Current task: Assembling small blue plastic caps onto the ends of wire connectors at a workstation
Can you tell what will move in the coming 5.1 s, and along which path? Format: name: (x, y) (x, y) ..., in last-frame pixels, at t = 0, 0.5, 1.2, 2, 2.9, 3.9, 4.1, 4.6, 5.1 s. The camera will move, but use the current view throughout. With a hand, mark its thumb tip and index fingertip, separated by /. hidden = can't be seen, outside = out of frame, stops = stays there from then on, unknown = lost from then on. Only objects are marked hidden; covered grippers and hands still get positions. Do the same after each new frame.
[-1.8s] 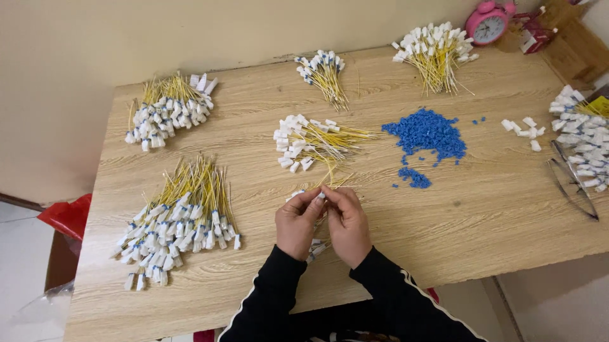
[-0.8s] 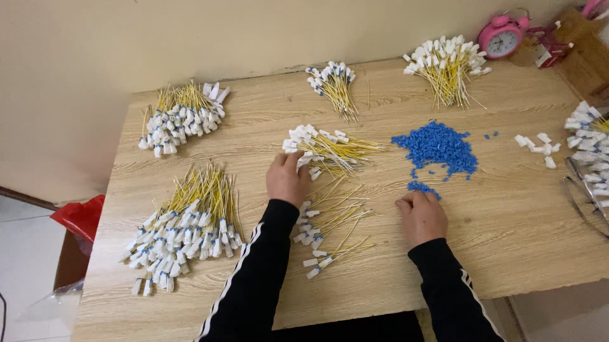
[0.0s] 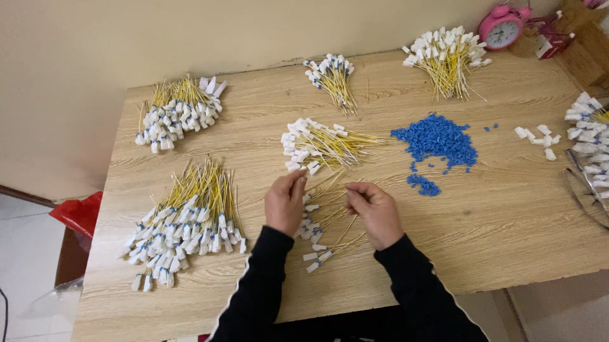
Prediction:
yellow wire with white connector: (314, 170) (331, 194) (334, 198) (321, 195) hidden hidden hidden hidden hidden
yellow wire with white connector: hidden hidden hidden hidden (315, 165) (322, 169) (323, 174) (331, 194) (335, 192)
small blue plastic cap: hidden hidden hidden hidden hidden (349, 195) (342, 198) (333, 195) (333, 198)
left hand: (303, 177)/(304, 171) (328, 209)/(323, 198) (331, 206)/(328, 199) (311, 200)/(312, 192) (307, 175)/(308, 165) (316, 174)/(318, 166) (313, 179)/(315, 169) (326, 200)/(325, 195) (326, 196)/(326, 192)
right hand: (348, 195)/(347, 188) (330, 197)/(331, 190) (337, 210)/(331, 194) (418, 193)/(416, 185) (408, 191)/(406, 191) (352, 201)/(352, 196) (343, 204)/(345, 196) (332, 190)/(334, 183) (339, 199)/(336, 187)

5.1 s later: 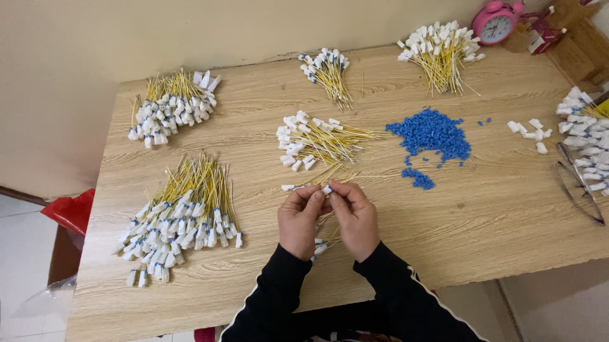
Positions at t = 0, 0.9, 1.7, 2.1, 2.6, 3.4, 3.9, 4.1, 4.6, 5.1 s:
yellow wire with white connector: hidden hidden (299, 166) (297, 173) (303, 176) (321, 182) (328, 190) (316, 193) hidden hidden
yellow wire with white connector: hidden hidden hidden (281, 168) (281, 168) (281, 168) (281, 168) (281, 168) (282, 168) (291, 179)
left hand: (321, 192)/(321, 188) (297, 157)/(296, 144) (296, 169)/(294, 162) (291, 179)/(293, 174) (298, 185)/(295, 175) (317, 193)/(316, 182) (323, 199)/(323, 190) (313, 200)/(311, 190) (278, 174)/(276, 166) (284, 185)/(283, 179)
right hand: (334, 195)/(331, 183) (382, 188)/(381, 174) (401, 185)/(400, 180) (385, 178)/(387, 174) (367, 174)/(370, 172) (322, 189)/(317, 182) (331, 202)/(324, 188) (384, 186)/(383, 179) (403, 183)/(407, 181) (399, 185)/(403, 183)

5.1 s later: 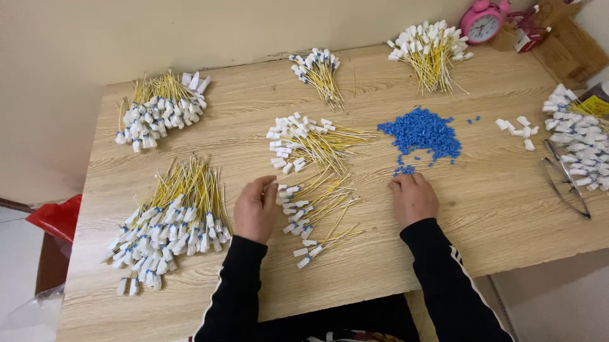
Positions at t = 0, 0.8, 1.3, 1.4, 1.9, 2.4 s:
yellow wire with white connector: (284, 181) (322, 189) (332, 193) (330, 192) (322, 196) (303, 183)
small blue plastic cap: hidden (319, 198) (323, 202) (322, 202) (317, 198) (299, 185)
left hand: (277, 187)/(275, 181) (311, 202)/(308, 189) (321, 207)/(320, 194) (320, 207)/(318, 196) (317, 203)/(315, 193) (289, 188)/(289, 179)
right hand: (392, 184)/(396, 182) (321, 200)/(324, 193) (323, 194)/(323, 196) (327, 194)/(323, 196) (323, 205)/(316, 191) (326, 248)/(313, 197)

